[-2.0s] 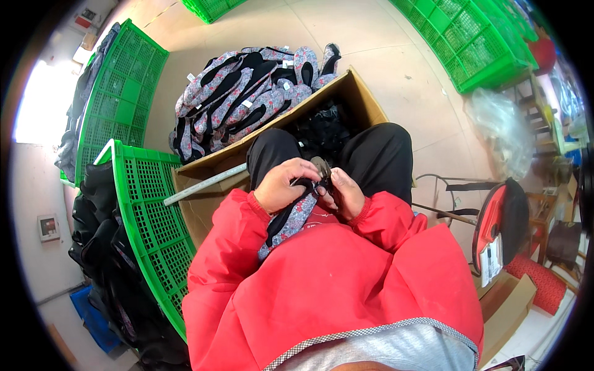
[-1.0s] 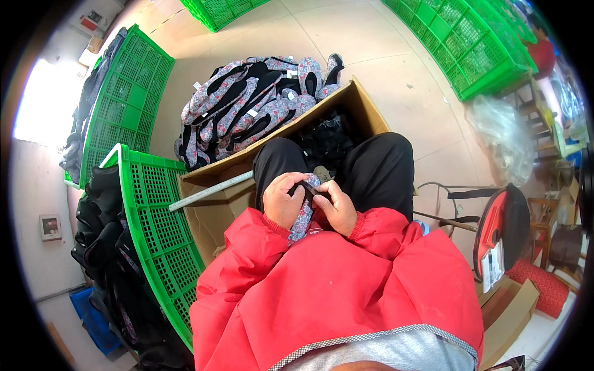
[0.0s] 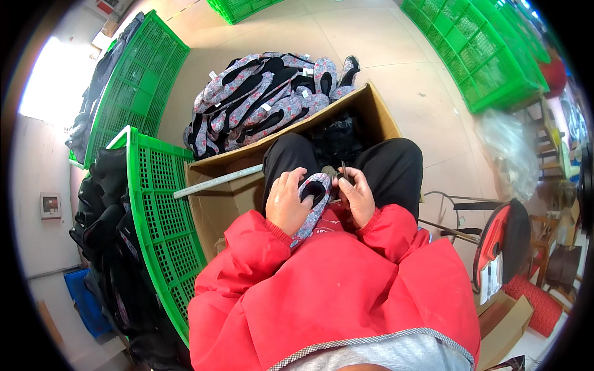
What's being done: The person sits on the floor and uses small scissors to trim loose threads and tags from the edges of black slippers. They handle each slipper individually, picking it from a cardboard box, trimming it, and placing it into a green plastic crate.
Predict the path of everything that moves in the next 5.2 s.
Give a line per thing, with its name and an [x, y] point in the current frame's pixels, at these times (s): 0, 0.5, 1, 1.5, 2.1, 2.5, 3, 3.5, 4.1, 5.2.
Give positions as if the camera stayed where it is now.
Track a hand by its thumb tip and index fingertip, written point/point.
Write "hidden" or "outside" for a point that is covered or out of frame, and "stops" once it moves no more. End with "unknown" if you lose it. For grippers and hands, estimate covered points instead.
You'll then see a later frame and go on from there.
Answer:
black slipper with floral lining: [312, 203] [309, 198] [313, 182] [312, 196] [315, 216] [328, 207] [309, 196] [308, 206] [296, 202] [296, 200]
small thread scissors: [344, 172] [324, 165] [324, 131] [322, 154] [322, 173] [314, 165] [329, 169] [341, 172] [339, 168] [317, 169]
left hand: [308, 195]/[304, 173] [301, 180]/[297, 173] [302, 167]/[294, 144] [299, 180]/[306, 155] [305, 202]/[317, 199] [325, 220]/[341, 200] [312, 200]/[314, 177] [310, 180]/[302, 175] [302, 168]/[302, 165] [308, 156]/[306, 154]
right hand: [341, 179]/[340, 171] [321, 183]/[327, 160] [319, 145]/[324, 125] [330, 169]/[323, 155] [322, 195]/[317, 190] [314, 187]/[309, 182] [307, 180]/[303, 178] [325, 179]/[324, 174] [330, 174]/[324, 164] [319, 174]/[322, 169]

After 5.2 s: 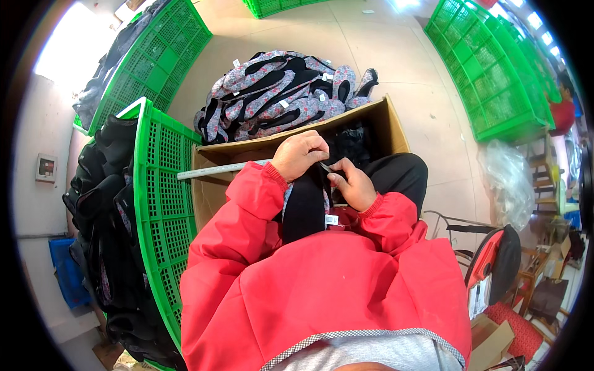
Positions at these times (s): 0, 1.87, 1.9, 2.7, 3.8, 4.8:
black slipper with floral lining: [305, 197] [306, 200] [306, 200] [290, 185] [230, 169] [292, 166]
small thread scissors: [329, 171] [341, 187] [341, 186] [339, 184] [353, 174] [336, 159]
left hand: [324, 156]/[322, 154] [281, 188]/[280, 184] [285, 186]/[282, 183] [260, 174]/[265, 175] [216, 169]/[223, 160] [274, 171]/[286, 160]
right hand: [331, 175]/[334, 171] [329, 196]/[332, 191] [329, 195]/[331, 190] [329, 198]/[330, 178] [342, 179]/[340, 176] [318, 163]/[319, 163]

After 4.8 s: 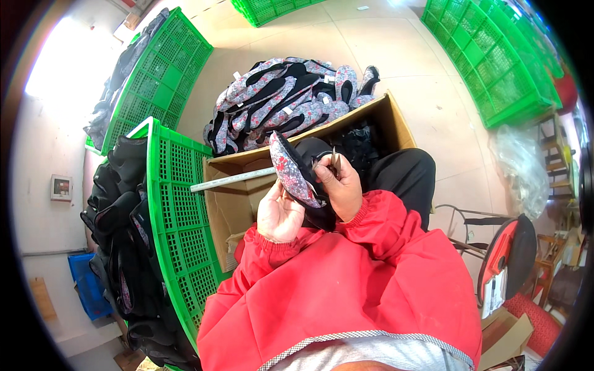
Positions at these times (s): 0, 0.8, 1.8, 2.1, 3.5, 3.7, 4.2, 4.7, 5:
black slipper with floral lining: [295, 173] [294, 173] [296, 171] [297, 170] [299, 170] [297, 170] [291, 158] [324, 138] [371, 152]
small thread scissors: [335, 162] [319, 172] [317, 170] [322, 166] [346, 151] [330, 159] [362, 134] [376, 140] [391, 132]
left hand: [278, 178]/[288, 167] [278, 178]/[288, 167] [277, 176]/[289, 167] [278, 175]/[287, 166] [282, 174]/[292, 164] [281, 174]/[292, 165] [283, 164]/[283, 153] [313, 137]/[316, 131] [348, 137]/[358, 136]
right hand: [317, 168]/[319, 167] [315, 182]/[313, 161] [316, 181]/[311, 163] [320, 174]/[316, 158] [325, 155]/[324, 149] [316, 164]/[319, 160] [349, 141]/[334, 121] [351, 147]/[352, 127] [374, 146]/[375, 131]

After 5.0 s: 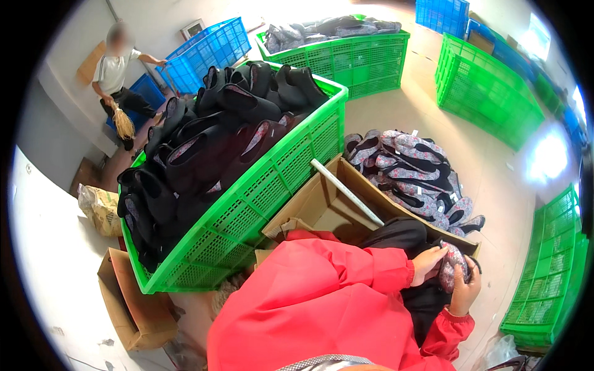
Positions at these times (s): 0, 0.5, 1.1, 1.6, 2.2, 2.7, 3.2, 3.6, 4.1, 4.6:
black slipper with floral lining: [450, 268] [413, 281] [406, 271] [408, 258] [410, 250] [402, 249] [405, 248] [399, 247] [403, 251] [410, 257]
small thread scissors: [473, 267] hidden hidden hidden [435, 248] [423, 246] [416, 248] [414, 256] [416, 259] [438, 264]
left hand: [446, 247]/[451, 252] [424, 258]/[422, 267] [413, 253]/[408, 249] [407, 248]/[407, 239] [408, 253]/[403, 245] [397, 253]/[394, 247] [397, 255]/[401, 250] [392, 235]/[396, 233] [398, 252]/[407, 242] [400, 257]/[408, 246]
right hand: [458, 266]/[465, 258] [419, 282]/[429, 271] [411, 268]/[415, 263] [414, 249]/[416, 245] [427, 241]/[422, 242] [415, 240]/[415, 240] [414, 240]/[415, 239] [405, 250]/[407, 247] [402, 251]/[408, 248] [429, 260]/[434, 255]

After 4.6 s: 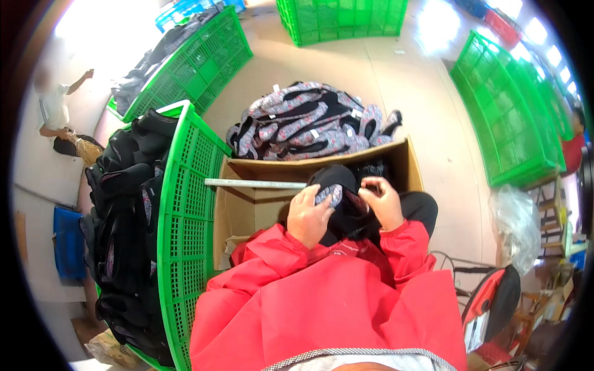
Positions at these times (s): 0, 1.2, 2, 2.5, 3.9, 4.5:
black slipper with floral lining: [340, 204] [327, 190] [329, 199] [322, 205] [307, 206] [316, 213]
small thread scissors: [374, 189] [336, 199] [355, 201] [356, 206] [354, 207] [360, 220]
left hand: [330, 211]/[330, 196] [313, 175]/[311, 169] [315, 194]/[318, 188] [288, 176]/[305, 167] [279, 175]/[277, 162] [290, 178]/[288, 171]
right hand: [362, 193]/[365, 184] [329, 205]/[337, 204] [337, 207]/[346, 209] [338, 218]/[350, 217] [356, 208]/[353, 205] [345, 216]/[343, 214]

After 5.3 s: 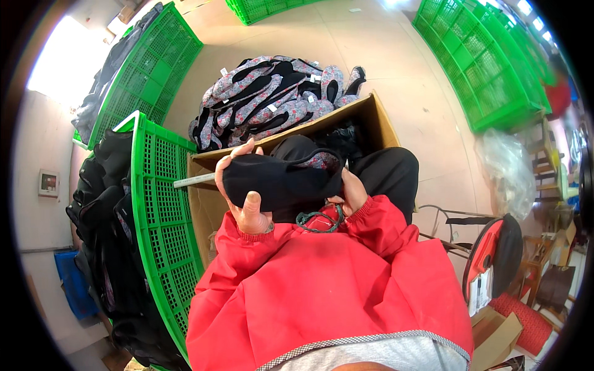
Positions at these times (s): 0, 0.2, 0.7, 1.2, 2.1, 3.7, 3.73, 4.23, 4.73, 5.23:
black slipper with floral lining: [283, 180] [300, 175] [307, 176] [312, 192] [303, 184] [305, 169] [305, 169] [252, 145] [317, 179] [330, 181]
small thread scissors: [346, 168] [365, 164] [376, 161] [366, 158] [340, 178] [333, 157] [333, 157] [362, 160] [363, 158] hidden
left hand: [246, 191]/[229, 153] [245, 168]/[250, 152] [262, 175]/[270, 165] [280, 209]/[278, 196] [282, 226]/[283, 201] [291, 209]/[280, 188] [291, 209]/[280, 188] [240, 184]/[252, 175] [284, 199]/[276, 186] [304, 215]/[302, 196]
right hand: [342, 164]/[331, 169] [359, 158]/[347, 157] [369, 154]/[355, 154] [357, 155]/[346, 157] [322, 180]/[323, 176] [314, 159]/[316, 154] [315, 158]/[317, 154] [350, 158]/[349, 155] [363, 145]/[350, 147] [362, 143]/[351, 152]

